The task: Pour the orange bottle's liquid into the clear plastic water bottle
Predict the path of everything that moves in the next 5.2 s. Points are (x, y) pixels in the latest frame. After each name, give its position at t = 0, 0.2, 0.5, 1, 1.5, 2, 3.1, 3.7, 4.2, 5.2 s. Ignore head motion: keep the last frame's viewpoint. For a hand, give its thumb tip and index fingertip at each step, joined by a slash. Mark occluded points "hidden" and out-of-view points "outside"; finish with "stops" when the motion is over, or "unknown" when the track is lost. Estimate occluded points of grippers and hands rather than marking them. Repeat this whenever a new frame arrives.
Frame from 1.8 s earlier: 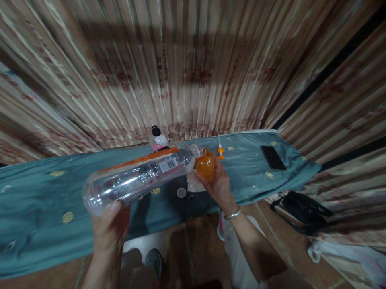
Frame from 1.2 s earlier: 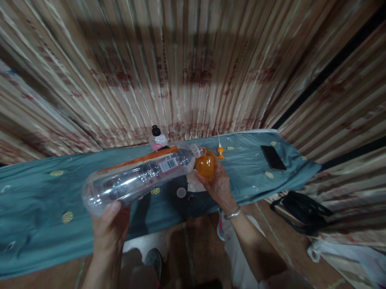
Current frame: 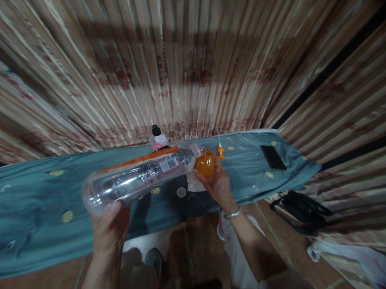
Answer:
left hand: (127, 196)/(98, 166) (125, 195)/(101, 169) (128, 195)/(95, 164) (128, 196)/(91, 164) (128, 196)/(91, 163) (128, 196)/(89, 163) (127, 197)/(89, 163) (129, 196)/(90, 161) (130, 196)/(89, 162) (130, 193)/(106, 163)

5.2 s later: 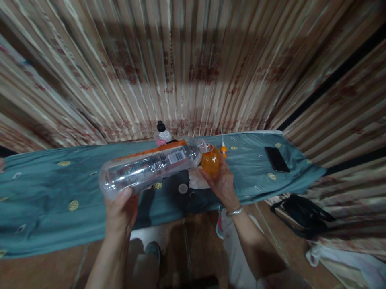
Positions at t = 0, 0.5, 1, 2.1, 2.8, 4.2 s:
clear plastic water bottle: (152, 167) (166, 162) (180, 158) (186, 156) (184, 155) (145, 170)
orange bottle: (211, 162) (216, 163) (221, 164) (221, 161) (219, 163) (218, 165)
left hand: (137, 184)/(113, 155) (145, 177)/(131, 156) (156, 171)/(151, 158) (161, 165)/(161, 161) (156, 166)/(164, 161) (121, 180)/(122, 176)
right hand: (199, 170)/(218, 152) (204, 168)/(222, 151) (209, 169)/(224, 153) (216, 171)/(224, 150) (213, 177)/(234, 147) (130, 181)/(152, 150)

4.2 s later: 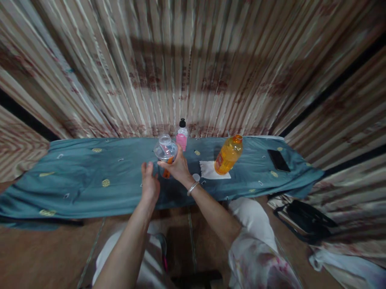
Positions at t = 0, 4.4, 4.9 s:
orange bottle: (229, 156) (215, 163) (216, 160)
white tissue: (212, 170) (210, 148) (217, 151)
left hand: (150, 161)/(148, 160) (219, 158)/(215, 154) unknown
right hand: (156, 163)/(173, 142) (205, 153)/(216, 153) (232, 165)/(222, 160)

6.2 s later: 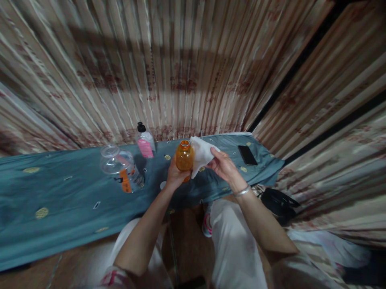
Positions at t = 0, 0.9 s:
orange bottle: (185, 159) (164, 158)
white tissue: (201, 154) (190, 163)
left hand: (193, 170)/(183, 154) (175, 165)/(165, 158)
right hand: (208, 148)/(205, 152) (183, 170)/(182, 169)

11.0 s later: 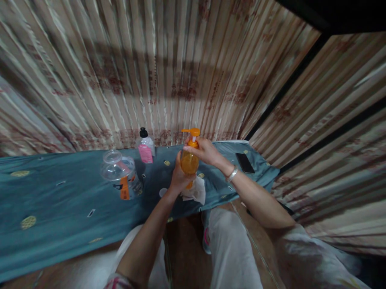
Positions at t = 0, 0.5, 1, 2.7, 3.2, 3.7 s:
orange bottle: hidden hidden (202, 157) (208, 141) stops
orange pump dispenser top: (194, 137) (199, 139) (211, 133) (217, 122) stops
right hand: (181, 148)/(186, 148) (186, 150)/(195, 147) (201, 143)/(206, 143) (208, 131)/(210, 125) (198, 156)/(200, 151) (173, 184)/(172, 175)

